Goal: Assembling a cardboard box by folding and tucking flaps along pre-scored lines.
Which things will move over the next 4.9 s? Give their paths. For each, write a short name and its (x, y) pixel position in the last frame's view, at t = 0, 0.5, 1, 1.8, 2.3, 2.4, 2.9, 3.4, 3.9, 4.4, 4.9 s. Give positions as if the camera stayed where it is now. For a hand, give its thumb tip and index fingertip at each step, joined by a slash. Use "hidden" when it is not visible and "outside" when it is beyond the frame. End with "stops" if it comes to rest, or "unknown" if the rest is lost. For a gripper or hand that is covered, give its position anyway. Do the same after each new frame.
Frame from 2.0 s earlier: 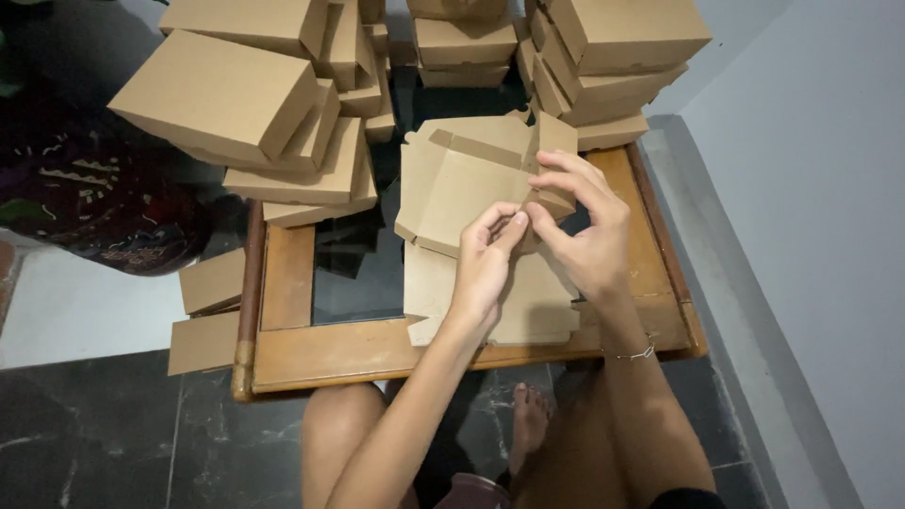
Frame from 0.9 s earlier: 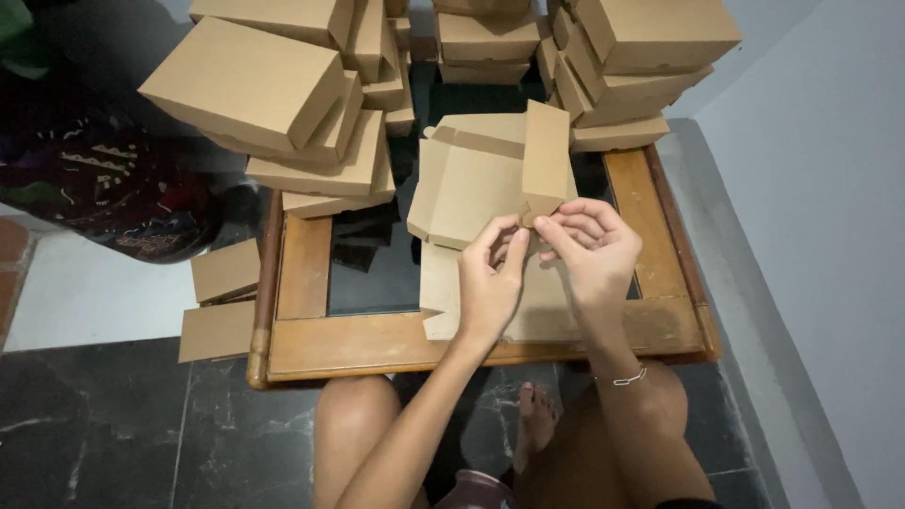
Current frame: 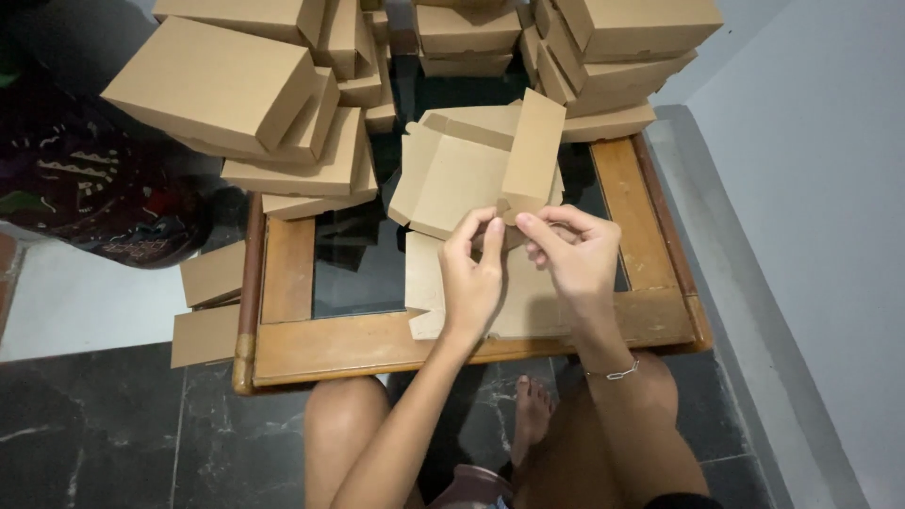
left hand: (499, 223)/(512, 216) (491, 219)/(513, 218) (489, 219)/(509, 224) (504, 219)/(515, 215) (502, 217)/(512, 222) (502, 219)/(511, 224) (506, 222)/(512, 232) (510, 234)/(510, 234) (517, 234)/(516, 235) (511, 228)/(507, 217) (511, 230)/(514, 217)
right hand: (522, 216)/(529, 218) (519, 216)/(521, 218) (520, 215)/(528, 219) (524, 222)/(533, 222) (531, 216)/(537, 221) (530, 216)/(536, 222) (531, 213)/(540, 218) (524, 217)/(541, 219) (525, 214)/(536, 217) (533, 214)/(536, 212) (545, 212)/(545, 213)

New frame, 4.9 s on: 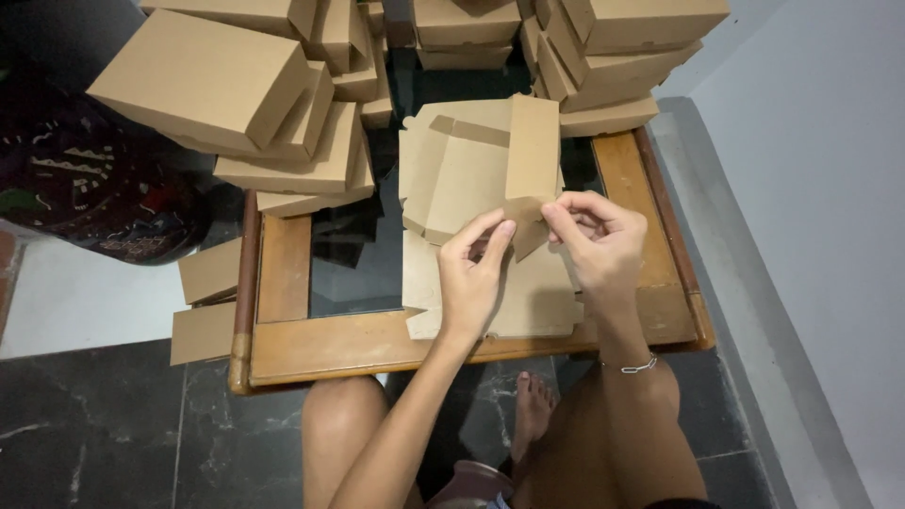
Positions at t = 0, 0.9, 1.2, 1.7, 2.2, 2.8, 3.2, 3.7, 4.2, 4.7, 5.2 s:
brown cardboard clamshell box blank: (493, 175) (487, 183) (481, 182) (475, 178) (478, 182) (498, 196) (524, 179) (488, 146) (471, 175) (551, 87) (494, 116)
left hand: (512, 226)/(515, 213) (497, 208)/(518, 200) (499, 214)/(517, 200) (489, 218)/(510, 211) (504, 228)/(524, 226) (554, 287)/(565, 293) (567, 289)/(558, 252) (450, 226)/(392, 184) (458, 216)/(415, 192) (523, 283)/(433, 203) (537, 269)/(502, 206)
right hand: (547, 208)/(547, 209) (534, 207)/(529, 167) (528, 205)/(527, 170) (512, 214)/(515, 184) (498, 226)/(507, 203) (618, 171)/(636, 140) (668, 168)/(652, 155) (610, 182)/(585, 182) (568, 183)/(554, 188) (581, 188)/(597, 156) (485, 239)/(545, 184)

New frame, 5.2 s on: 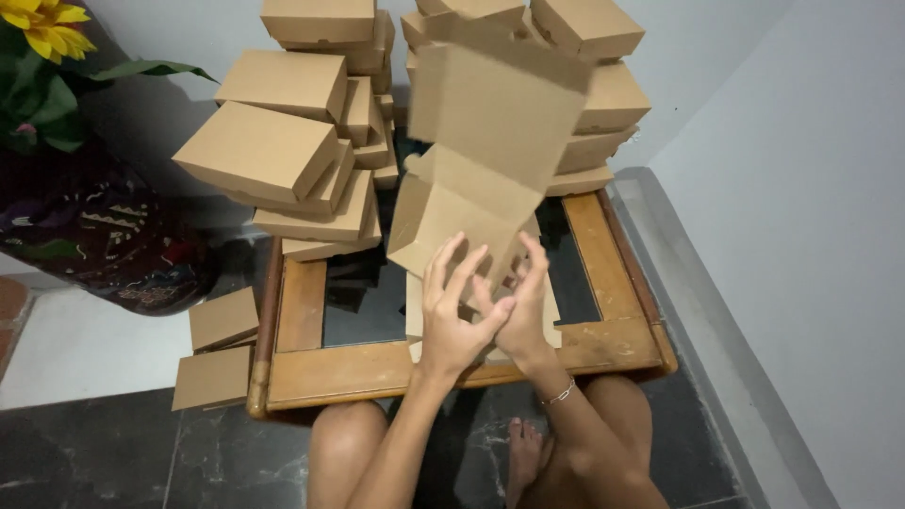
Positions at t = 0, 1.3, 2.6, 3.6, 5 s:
brown cardboard clamshell box blank: (481, 184) (518, 227) (441, 230) (453, 238) (449, 252)
left hand: (517, 299)/(488, 249) (494, 286)/(500, 284) (476, 273)/(488, 264) (489, 269)/(490, 263) (489, 270)/(498, 266)
right hand: (476, 279)/(522, 235) (526, 253)/(528, 241) (483, 266)/(478, 263) (505, 259)/(496, 255) (495, 259)/(506, 252)

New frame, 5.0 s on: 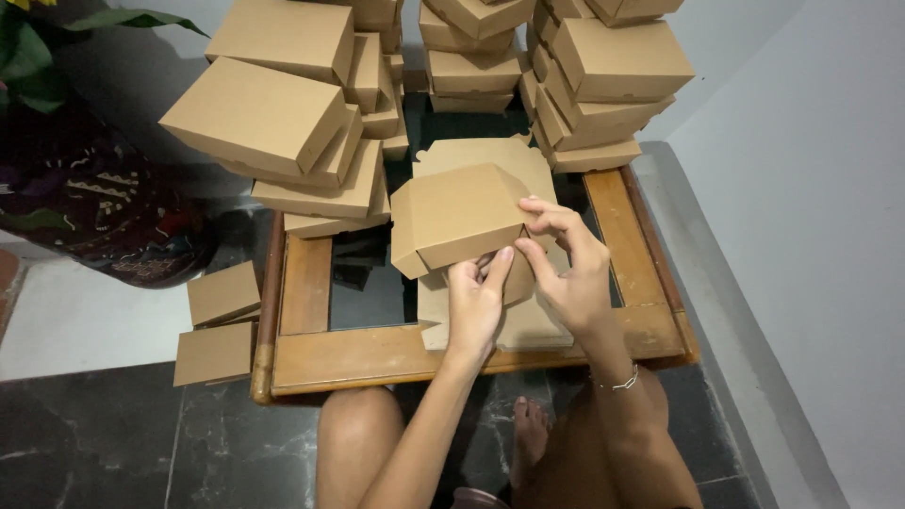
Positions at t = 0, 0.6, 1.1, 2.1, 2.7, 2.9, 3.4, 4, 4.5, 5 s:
brown cardboard clamshell box blank: (467, 226) (472, 218) (472, 220) (470, 232) (469, 230) (468, 230) (471, 229) (481, 233) stops
left hand: (509, 246)/(517, 243) (520, 250)/(525, 242) (521, 256)/(523, 245) (513, 255)/(501, 234) (509, 266)/(498, 244) (509, 266)/(501, 245) (508, 267)/(506, 251) (510, 265)/(516, 275) (530, 283)/(527, 286) (526, 289)/(536, 283)
right hand: (518, 235)/(531, 228) (527, 230)/(540, 210) (534, 232)/(549, 215) (534, 240)/(532, 211) (530, 243)/(537, 217) (528, 242)/(538, 215) (524, 247)/(537, 222) (528, 255)/(538, 246) (526, 262)/(537, 252) (521, 258)/(528, 253)

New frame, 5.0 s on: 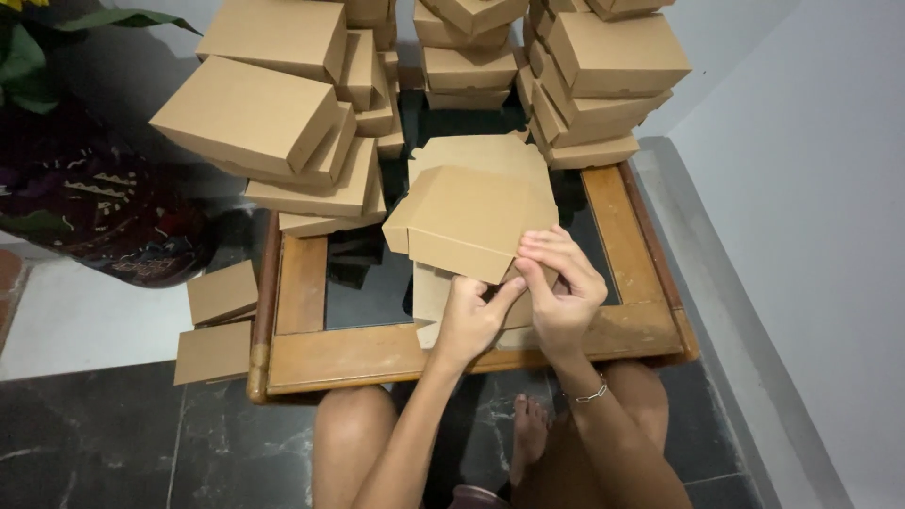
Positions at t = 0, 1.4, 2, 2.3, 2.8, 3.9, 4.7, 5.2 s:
brown cardboard clamshell box blank: (474, 229) (512, 249) (526, 256) (531, 274) (506, 279) (482, 173) (481, 175) (482, 153)
left hand: (520, 286)/(530, 280) (480, 261)/(497, 250) (492, 268)/(507, 263) (490, 266)/(507, 266) (469, 254)/(489, 254) (511, 229)/(512, 239) (495, 221)/(501, 228) (499, 190)/(503, 204)
right hand: (514, 254)/(520, 249) (658, 239)/(593, 175) (620, 219)/(592, 180) (598, 227)/(575, 198) (557, 268)/(557, 232) (516, 228)/(519, 219) (517, 220)/(527, 222) (528, 185)/(533, 190)

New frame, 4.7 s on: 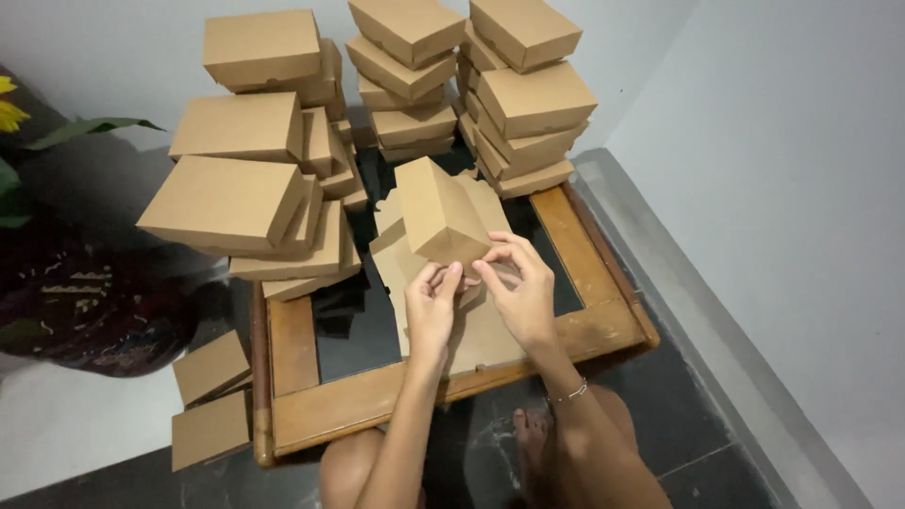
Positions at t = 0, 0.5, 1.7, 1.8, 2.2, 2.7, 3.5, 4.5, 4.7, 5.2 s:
brown cardboard clamshell box blank: (438, 226) (435, 206) (427, 224) (431, 223) (432, 224) (437, 217) (430, 225) (435, 232) (435, 233) (431, 241)
left hand: (459, 264)/(465, 269) (458, 235)/(463, 247) (453, 265)/(461, 271) (457, 263)/(465, 272) (457, 264)/(466, 270) (438, 258)/(459, 270) (452, 268)/(477, 276) (458, 269)/(476, 267) (458, 271)/(477, 276) (470, 274)/(479, 277)
right hand: (476, 261)/(485, 261) (481, 228)/(486, 231) (477, 261)/(482, 252) (479, 260)/(485, 254) (477, 258)/(479, 252) (473, 260)/(486, 222) (484, 249)/(489, 222) (482, 258)/(501, 235) (477, 260)/(496, 243) (482, 256)/(491, 237)

